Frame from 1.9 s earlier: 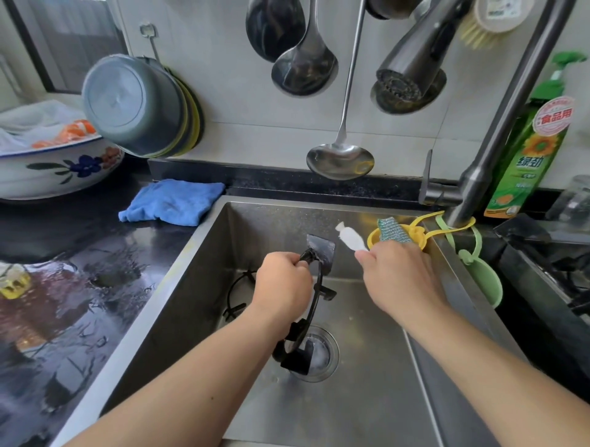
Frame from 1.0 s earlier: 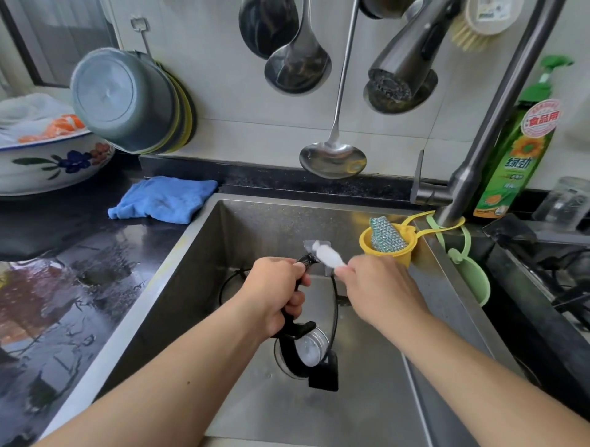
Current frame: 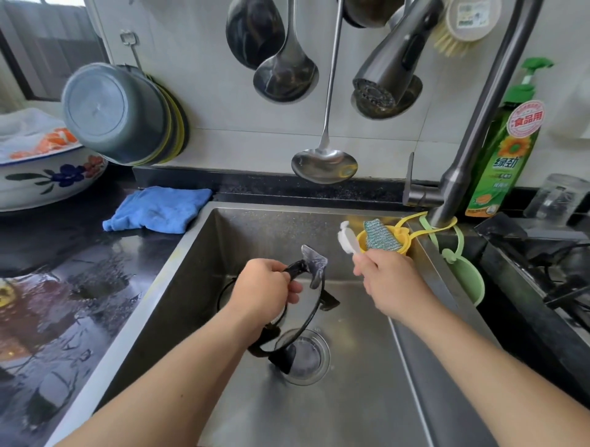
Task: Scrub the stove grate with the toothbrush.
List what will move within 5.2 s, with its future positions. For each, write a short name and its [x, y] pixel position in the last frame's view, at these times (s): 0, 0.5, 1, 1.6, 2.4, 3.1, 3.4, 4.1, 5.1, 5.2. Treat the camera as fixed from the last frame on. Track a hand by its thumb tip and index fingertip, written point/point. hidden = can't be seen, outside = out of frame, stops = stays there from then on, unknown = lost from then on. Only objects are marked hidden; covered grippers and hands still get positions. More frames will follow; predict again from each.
black stove grate: [293, 309] [302, 304] [305, 321] [309, 320] [333, 280] [331, 325] [331, 326] [335, 319] [324, 325] [322, 323]
white toothbrush: [353, 245] [332, 252] [337, 272] [323, 266] [374, 287] [345, 279] [332, 334] [294, 327] [320, 349] [304, 346]
left hand: [281, 274]/[294, 275] [286, 240]/[270, 274] [296, 251]/[280, 279] [288, 252]/[287, 272] [301, 238]/[304, 256] [324, 348]/[313, 337] [314, 356]/[317, 347] [309, 362]/[304, 356] [316, 362]/[298, 358] [316, 363]/[302, 357]
right hand: [359, 252]/[358, 278] [346, 254]/[352, 277] [348, 278]/[356, 303] [334, 272]/[352, 305] [365, 244]/[344, 266] [348, 270]/[343, 322] [348, 339]/[351, 364] [317, 337]/[316, 350] [342, 359]/[353, 373] [341, 356]/[336, 368]

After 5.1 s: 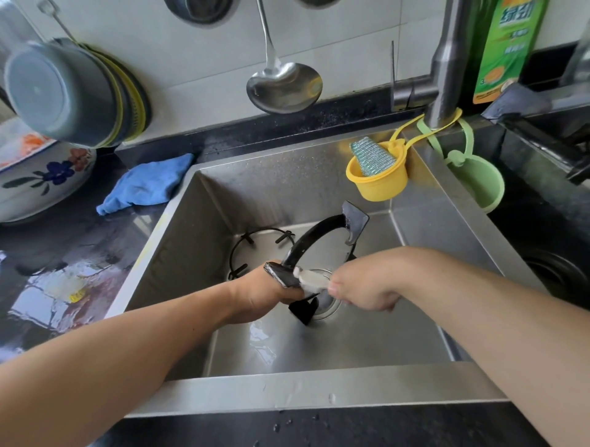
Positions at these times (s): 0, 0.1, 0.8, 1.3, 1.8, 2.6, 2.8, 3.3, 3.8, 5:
black stove grate: [321, 261] [317, 259] [327, 268] [319, 271] [319, 272] [323, 266] [322, 268] [322, 265] [322, 267] [330, 269]
white toothbrush: [318, 283] [302, 284] [290, 253] [313, 223] [308, 243] [314, 220] [310, 231] [328, 224] [303, 232] [368, 198]
left hand: [315, 296]/[303, 296] [314, 297]/[302, 293] [306, 300]/[302, 282] [301, 281]/[282, 263] [301, 280]/[284, 268] [302, 281]/[296, 268] [303, 282]/[294, 267] [305, 278]/[289, 266] [305, 279]/[300, 264] [316, 330]/[333, 304]
right hand: [343, 289]/[354, 300] [341, 287]/[338, 298] [307, 264]/[323, 278] [335, 241]/[334, 245] [329, 244]/[328, 254] [337, 230]/[332, 238] [335, 240]/[327, 250] [332, 225]/[340, 245] [311, 234]/[332, 257] [368, 224]/[368, 228]

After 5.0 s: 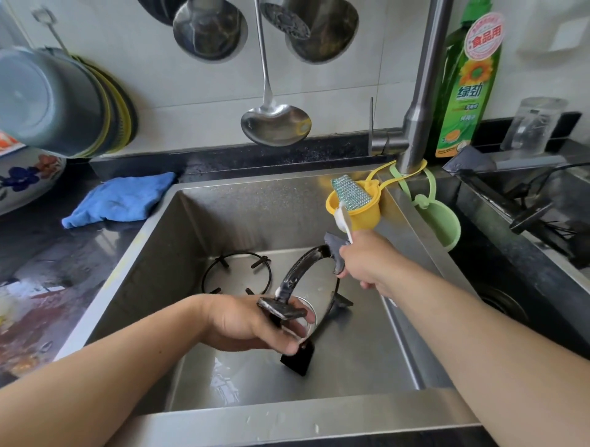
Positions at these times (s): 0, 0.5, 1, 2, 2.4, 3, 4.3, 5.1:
black stove grate: [309, 297] [310, 305] [300, 321] [299, 324] [295, 323] [299, 316] [264, 320] [262, 326]
white toothbrush: [347, 230] [328, 222] [313, 259] [321, 254] [333, 265] [328, 254] [327, 264] [305, 261]
left hand: [294, 359]/[310, 332] [274, 286]/[287, 283] [277, 293]/[287, 292] [296, 295]/[299, 293] [290, 294]/[292, 289] [293, 291]/[294, 282] [282, 261]/[269, 282] [270, 262]/[265, 282]
right hand: [346, 255]/[346, 259] [322, 231]/[334, 247] [324, 274]/[328, 289] [331, 269]/[345, 285] [345, 283]/[358, 301] [340, 262]/[354, 272] [337, 270]/[348, 270] [323, 269]/[325, 266]

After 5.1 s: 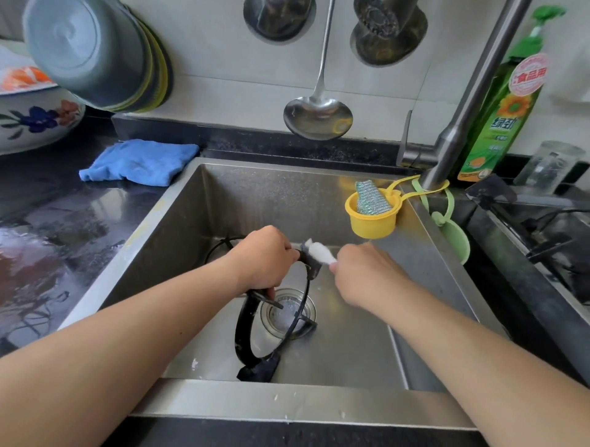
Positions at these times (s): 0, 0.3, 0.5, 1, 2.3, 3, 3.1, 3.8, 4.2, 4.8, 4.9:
black stove grate: [275, 312] [278, 309] [279, 306] [276, 311] [320, 292] [320, 291] [324, 292] [310, 287] [296, 288] stops
white toothbrush: [324, 256] [321, 271] [319, 270] [319, 268] [329, 234] [336, 238] [332, 229] [340, 229] [308, 271] [311, 263] [313, 282]
left hand: [290, 251]/[284, 270] [293, 251]/[288, 270] [292, 248]/[287, 268] [289, 249]/[286, 266] [316, 253]/[314, 276] [321, 249]/[312, 271] [325, 252]/[316, 273] [301, 251]/[294, 273] [280, 259]/[276, 272] stops
right hand: [342, 267]/[343, 264] [339, 277]/[339, 271] [341, 285]/[341, 278] [330, 274]/[339, 285] [343, 234]/[353, 261] [346, 228]/[369, 255] [345, 219]/[369, 246] [354, 228]/[362, 255] [315, 283]/[313, 299] [316, 277]/[317, 289] [320, 293]/[323, 309]

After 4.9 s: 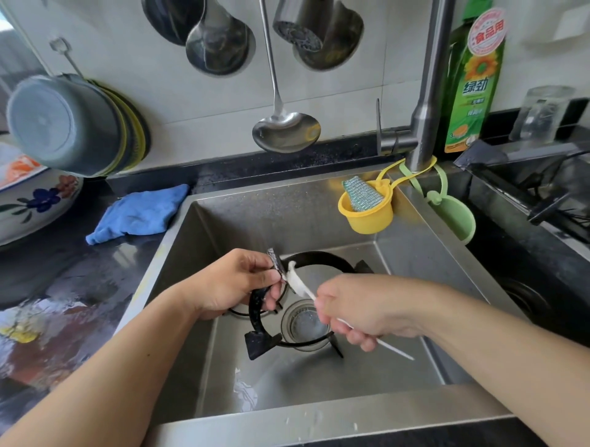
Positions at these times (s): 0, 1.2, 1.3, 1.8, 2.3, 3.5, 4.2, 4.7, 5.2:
black stove grate: [302, 300] [300, 304] [298, 305] [298, 303] [304, 298] [352, 298] [336, 310] [334, 313] [331, 305]
white toothbrush: [312, 294] [302, 261] [303, 274] [301, 275] [312, 299] [381, 211] [340, 253] [312, 297] [325, 262]
left hand: [279, 276]/[276, 290] [287, 276]/[283, 291] [283, 277]/[280, 293] [280, 273]/[279, 287] [275, 278]/[284, 285] [313, 341]/[323, 311] [312, 315]/[313, 293] [315, 312]/[313, 300] [314, 305]/[309, 290]
right hand: [322, 303]/[326, 319] [312, 265]/[305, 286] [315, 284]/[311, 300] [312, 294]/[313, 304] [330, 335]/[322, 324] [362, 241]/[368, 232] [352, 271]/[356, 276] [327, 299]/[337, 314] [339, 266]/[351, 281]

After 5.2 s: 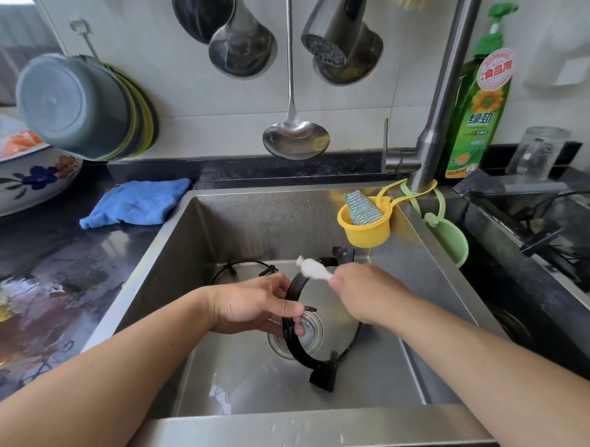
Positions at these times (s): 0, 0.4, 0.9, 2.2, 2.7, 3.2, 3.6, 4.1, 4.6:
black stove grate: [323, 315] [324, 312] [322, 317] [319, 319] [314, 320] [317, 321] [312, 327] [309, 322] [304, 296]
white toothbrush: [321, 272] [321, 267] [312, 282] [305, 287] [321, 271] [323, 269] [327, 261] [329, 264] [309, 257]
left hand: [306, 314]/[301, 298] [309, 309]/[305, 295] [310, 317]/[303, 301] [306, 321]/[299, 302] [297, 321]/[290, 300] [301, 324]/[295, 302] [305, 294]/[298, 295] [292, 275]/[303, 287] [283, 262]/[296, 267]
right hand: [334, 277]/[344, 293] [331, 273]/[342, 288] [331, 286]/[336, 301] [317, 290]/[327, 313] [333, 281]/[333, 296] [337, 281]/[339, 291] [336, 272]/[341, 291] [342, 278]/[342, 288] [327, 275]/[330, 292]

